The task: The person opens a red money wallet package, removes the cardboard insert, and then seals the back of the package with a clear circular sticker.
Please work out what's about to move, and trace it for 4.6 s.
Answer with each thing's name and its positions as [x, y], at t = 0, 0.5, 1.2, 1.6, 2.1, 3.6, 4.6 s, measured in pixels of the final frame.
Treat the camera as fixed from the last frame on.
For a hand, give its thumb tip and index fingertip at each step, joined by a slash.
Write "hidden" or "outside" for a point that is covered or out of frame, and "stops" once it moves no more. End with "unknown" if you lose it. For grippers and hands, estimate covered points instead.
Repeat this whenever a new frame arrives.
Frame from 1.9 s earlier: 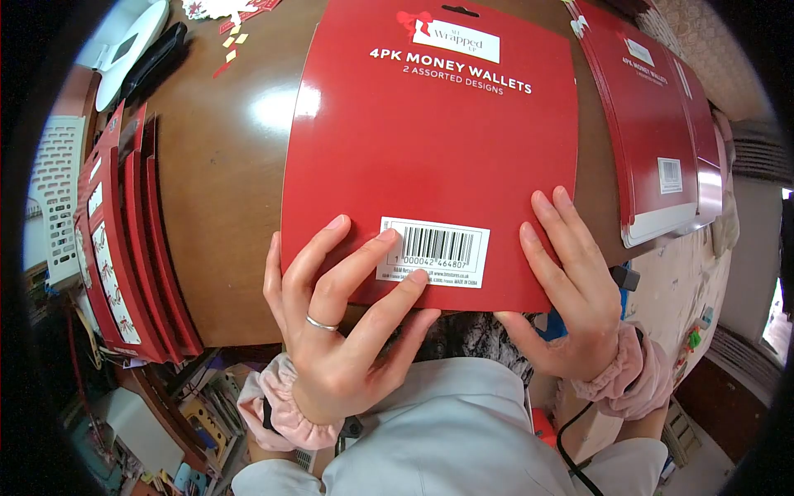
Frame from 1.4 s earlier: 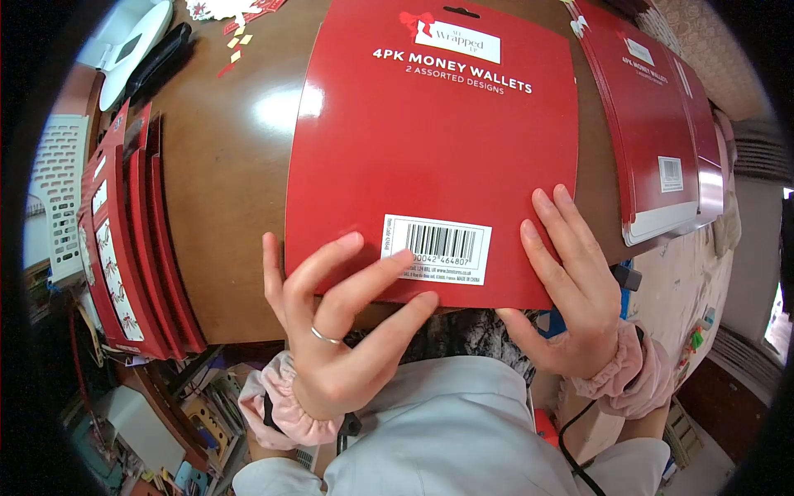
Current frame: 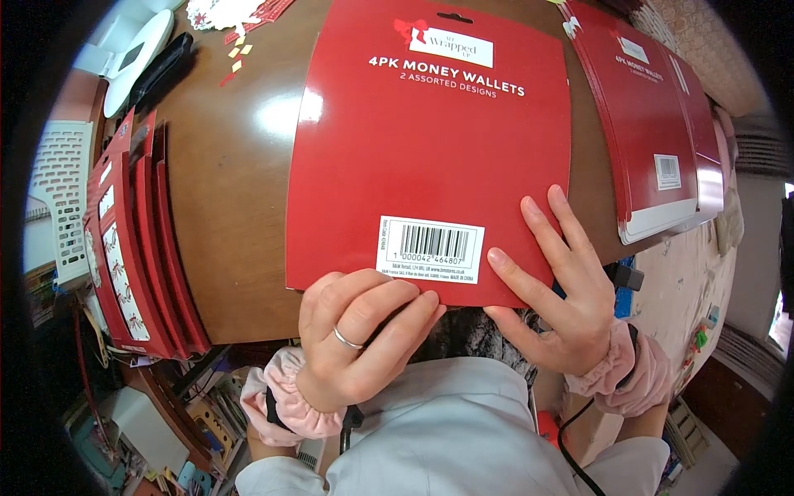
red money wallet package: [433, 153] [433, 152] [434, 154] [437, 152] [437, 151] [452, 132] [452, 132]
left hand: [421, 313]/[424, 303] [403, 320]/[426, 303] [410, 307]/[405, 291] [409, 304]/[404, 277] [393, 307]/[405, 296] outside outside
right hand: [494, 306]/[489, 257] [491, 306]/[486, 258] [491, 307]/[478, 289] [493, 306]/[489, 295] [493, 305]/[489, 293] [502, 312]/[504, 294] [520, 321]/[490, 287]

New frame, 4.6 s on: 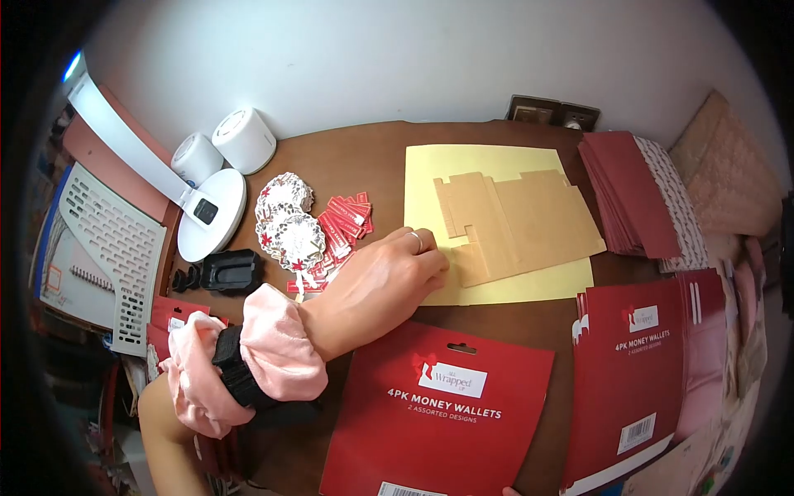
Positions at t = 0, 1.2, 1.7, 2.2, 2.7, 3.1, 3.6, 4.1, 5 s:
left hand: [434, 283]/[434, 271] [436, 283]/[442, 274] [423, 289]/[442, 278] [425, 289]/[449, 281] [428, 310]/[427, 301] [421, 305]/[424, 296] [429, 284]/[422, 281] [431, 277]/[430, 271] [426, 277]/[433, 270]

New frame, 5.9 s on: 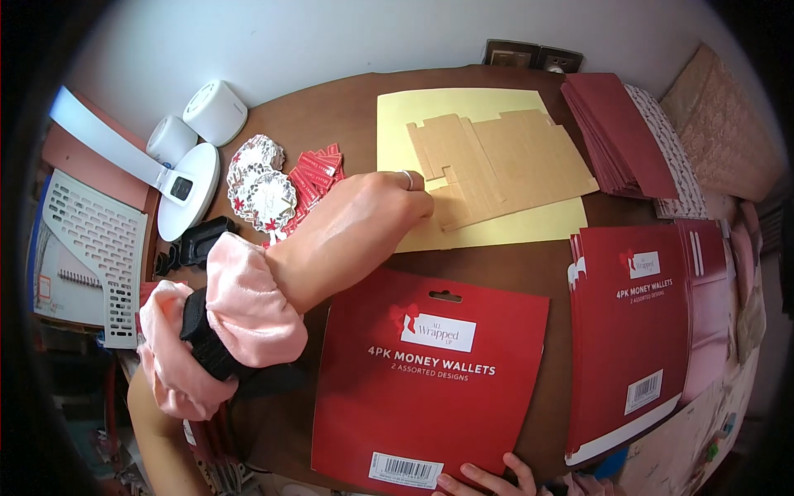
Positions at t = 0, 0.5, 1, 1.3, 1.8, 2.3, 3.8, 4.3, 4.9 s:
left hand: [403, 221]/[413, 212] [412, 214]/[414, 207] [419, 215]/[412, 207] [416, 212]/[409, 204] [419, 220]/[410, 213] [413, 213]/[407, 208] [401, 214]/[407, 207] [410, 216]/[404, 205] [399, 218]/[415, 206]

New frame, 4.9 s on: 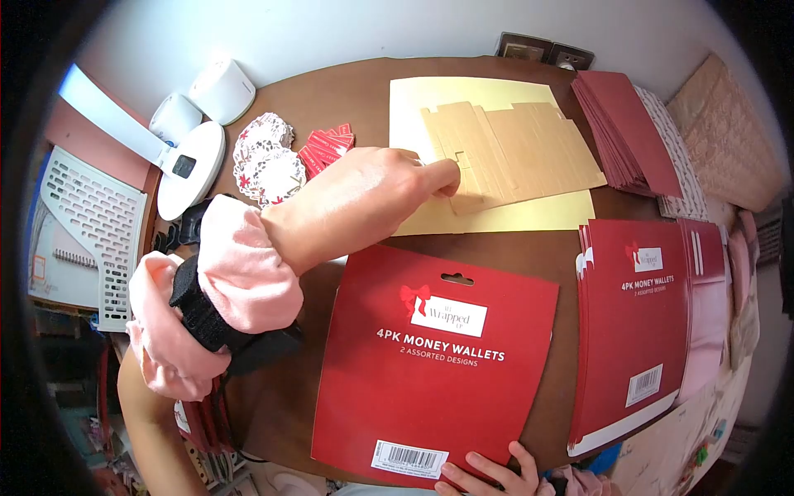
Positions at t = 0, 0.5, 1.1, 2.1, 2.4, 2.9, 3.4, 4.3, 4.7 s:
red money wallet package: [433, 388] [433, 388] [433, 388] [433, 388] [425, 390] [421, 403] [423, 399] stops
clear circular sticker: hidden hidden hidden hidden outside outside [399, 477] [400, 474] [400, 468]
left hand: [412, 199]/[429, 188] [425, 203]/[440, 188] [430, 196]/[437, 177] outside outside [383, 495]/outside [403, 478]/outside [396, 483]/outside [399, 479]/outside
right hand: outside/[443, 485] outside/[443, 485] outside/[442, 486] [448, 487]/[442, 484] [445, 485]/[443, 485] [449, 481]/[443, 481] [456, 482]/[444, 478] [440, 486]/[427, 477] [439, 485]/[426, 478]

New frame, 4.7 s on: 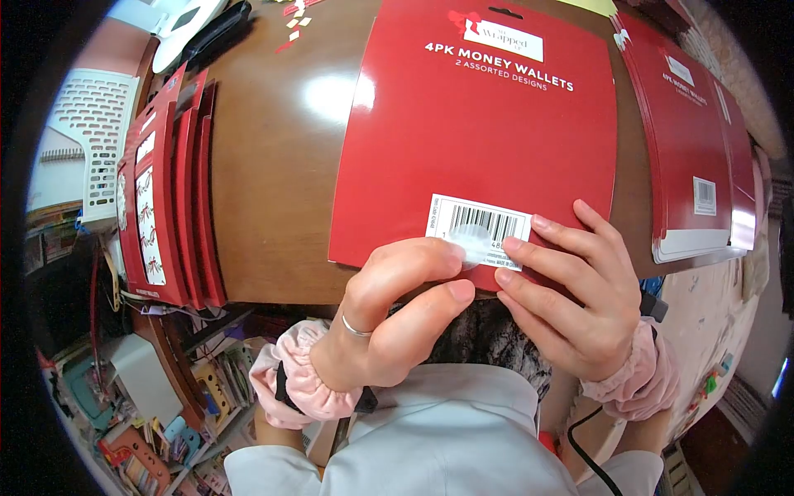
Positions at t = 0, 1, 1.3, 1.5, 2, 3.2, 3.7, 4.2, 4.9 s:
clear circular sticker: [469, 247] [370, 220] [418, 225] [448, 241] [441, 241] [451, 228] [452, 213] [426, 322] [459, 309]
left hand: [459, 293]/[459, 286] [397, 277]/[363, 265] [437, 290]/[406, 266] [434, 297]/[434, 278] [431, 293]/[435, 281] [451, 278]/[458, 258] [459, 278]/[447, 233] [414, 334]/[389, 349] [434, 325]/[455, 294]
right hand: [516, 300]/[504, 277] [498, 296]/[487, 278] [503, 293]/[490, 275] [502, 291]/[490, 273] [501, 300]/[477, 269] [551, 297]/[557, 279] [548, 294]/[557, 282] [551, 307]/[527, 275] [554, 303]/[534, 272]

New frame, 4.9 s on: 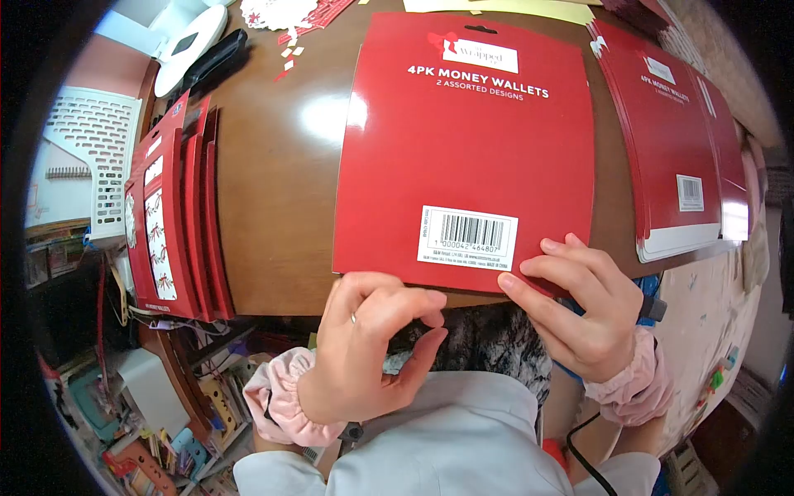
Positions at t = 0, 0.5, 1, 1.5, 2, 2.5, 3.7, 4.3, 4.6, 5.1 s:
red money wallet package: [471, 146] [477, 153] [474, 177] [481, 181] [480, 184] [476, 201] [476, 195] [466, 217] [460, 215] [456, 216]
clear circular sticker: [444, 314] [464, 306] [445, 359] [467, 337] [462, 337] [456, 341] [444, 349] [467, 396] [470, 403] hidden
left hand: [425, 331]/[437, 300] [431, 314]/[443, 282] [416, 358]/[427, 375] [435, 336]/[458, 337] [428, 332]/[455, 321] [425, 337]/[448, 360] [423, 343]/[423, 353] [443, 387]/[425, 399] [442, 402]/[430, 418] [414, 348]/[416, 333]
right hand: [537, 306]/[514, 278] [531, 302]/[507, 277] [533, 313]/[512, 296] [541, 320]/[516, 296] [540, 319]/[514, 296] [542, 315]/[516, 295] [516, 322]/[490, 301] [488, 397]/[495, 383] [487, 400]/[495, 404] [520, 361]/[519, 349]

